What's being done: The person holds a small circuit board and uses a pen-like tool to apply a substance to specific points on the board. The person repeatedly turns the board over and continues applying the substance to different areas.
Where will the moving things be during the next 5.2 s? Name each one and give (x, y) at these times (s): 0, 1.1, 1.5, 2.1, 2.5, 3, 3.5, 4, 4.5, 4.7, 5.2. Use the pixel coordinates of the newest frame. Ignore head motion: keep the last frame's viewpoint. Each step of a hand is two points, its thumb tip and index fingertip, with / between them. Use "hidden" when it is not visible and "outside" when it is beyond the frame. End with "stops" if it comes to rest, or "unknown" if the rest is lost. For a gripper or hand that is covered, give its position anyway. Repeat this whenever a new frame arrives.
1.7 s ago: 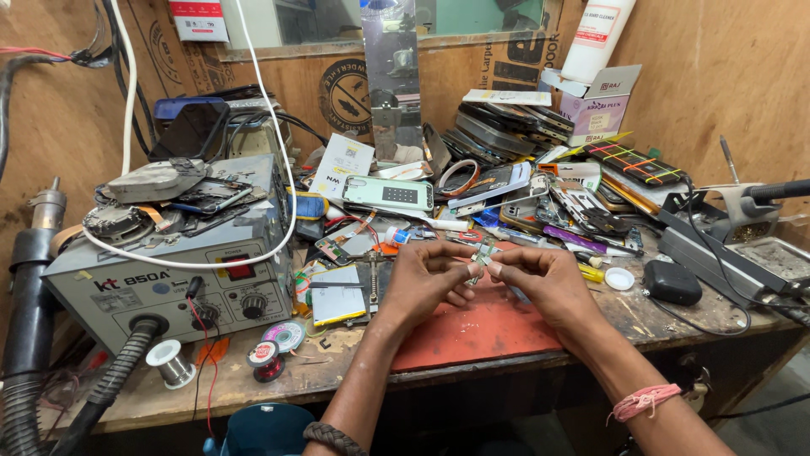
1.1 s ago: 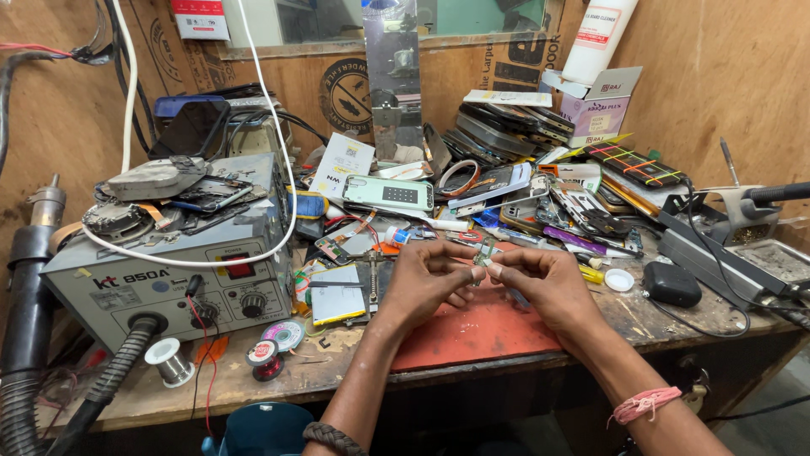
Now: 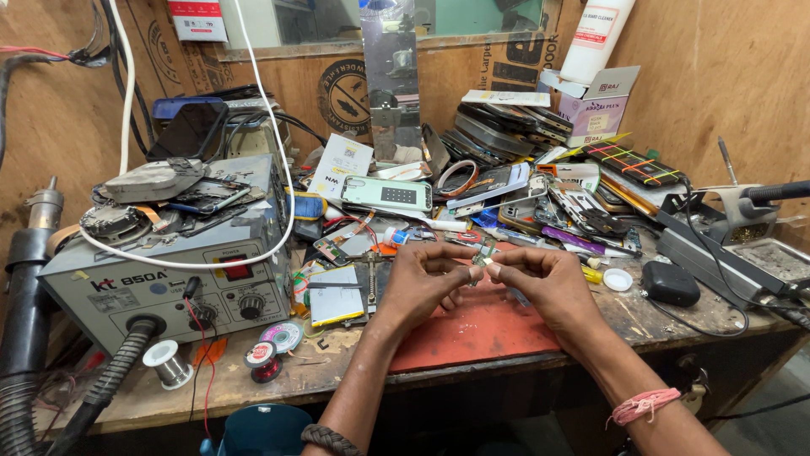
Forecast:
small green circuit board: (482, 258) (483, 258) (483, 258) (486, 260) (481, 256) (479, 260) (480, 254) (465, 263) (452, 251) (451, 247) (460, 258)
left hand: (476, 272)/(475, 255) (476, 272)/(475, 258) (480, 272)/(479, 256) (479, 273)/(478, 257) (473, 267)/(472, 254) (470, 269)/(473, 257) (473, 266)/(469, 256) (466, 270)/(467, 261) (461, 254)/(463, 255) (460, 250)/(462, 256) (453, 258)/(460, 257)

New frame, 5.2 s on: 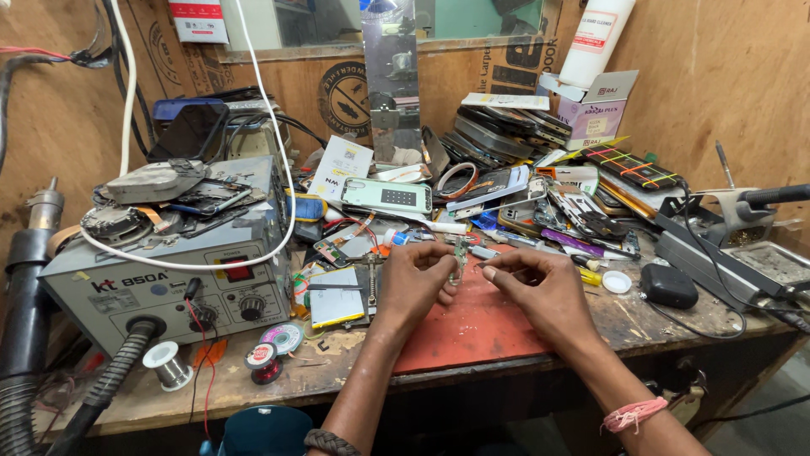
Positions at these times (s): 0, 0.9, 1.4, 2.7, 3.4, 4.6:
left hand: (451, 260)/(458, 259) (470, 269)/(471, 261) (470, 269)/(474, 263) (461, 266)/(470, 261) (459, 263)/(465, 260) (470, 265)/(470, 272)

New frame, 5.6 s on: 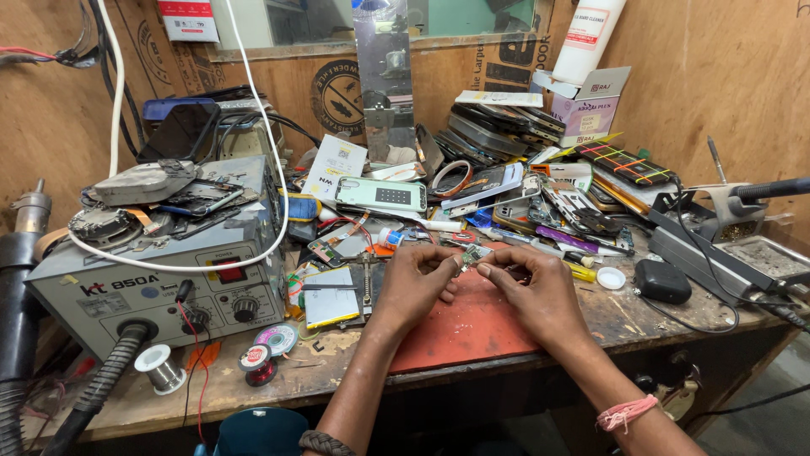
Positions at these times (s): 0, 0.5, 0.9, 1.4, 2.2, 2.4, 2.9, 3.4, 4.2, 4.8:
right hand: (483, 270)/(486, 260) (481, 273)/(482, 273) (485, 275)/(481, 276) (483, 274)/(479, 278) (484, 277)/(484, 270) (483, 278)/(483, 272) (482, 287)/(487, 282) (488, 279)/(490, 270) (488, 277)/(491, 276) (492, 274)/(492, 277)

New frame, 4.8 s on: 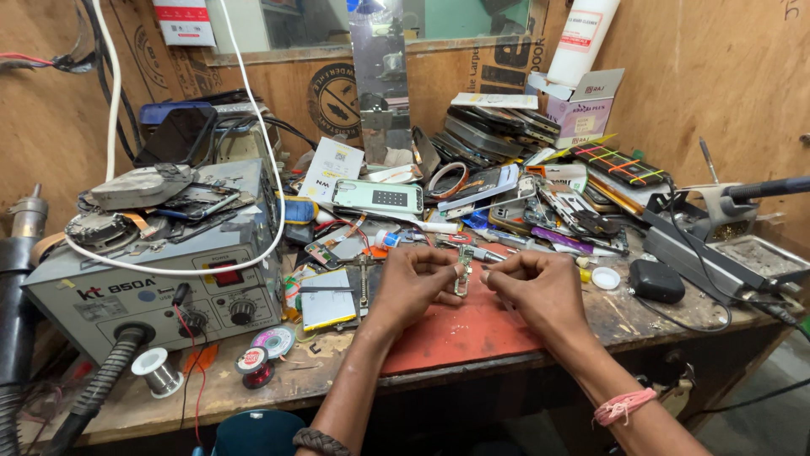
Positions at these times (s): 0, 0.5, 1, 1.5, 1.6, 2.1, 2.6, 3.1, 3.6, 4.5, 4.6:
small green circuit board: (463, 271) (465, 270) (468, 266) (469, 266) (469, 266) (469, 267) (470, 265) (471, 256) (473, 257) (471, 268) (471, 267)
right hand: (489, 275)/(490, 278) (478, 276)/(480, 274) (479, 274)/(483, 273) (476, 279)/(480, 277) (476, 277)/(480, 276) (479, 277)/(479, 274) (480, 276)/(479, 273) (489, 266)/(492, 261) (496, 261)/(498, 258) (490, 268)/(492, 258) (492, 265)/(493, 255)

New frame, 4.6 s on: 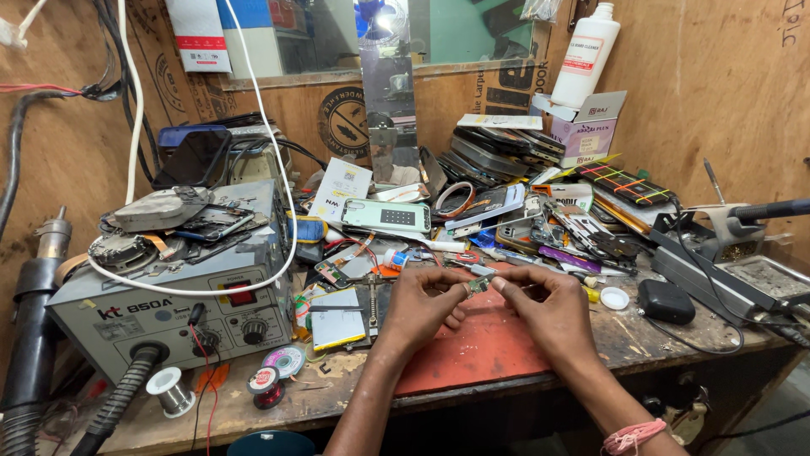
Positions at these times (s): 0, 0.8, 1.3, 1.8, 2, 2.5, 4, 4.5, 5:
right hand: (498, 285)/(498, 274) (499, 280)/(499, 281) (500, 283)/(498, 281) (498, 283)/(495, 281) (499, 283)/(495, 283) (496, 285)/(494, 284) (502, 284)/(500, 286) (500, 284)/(496, 279) (499, 292)/(491, 290)

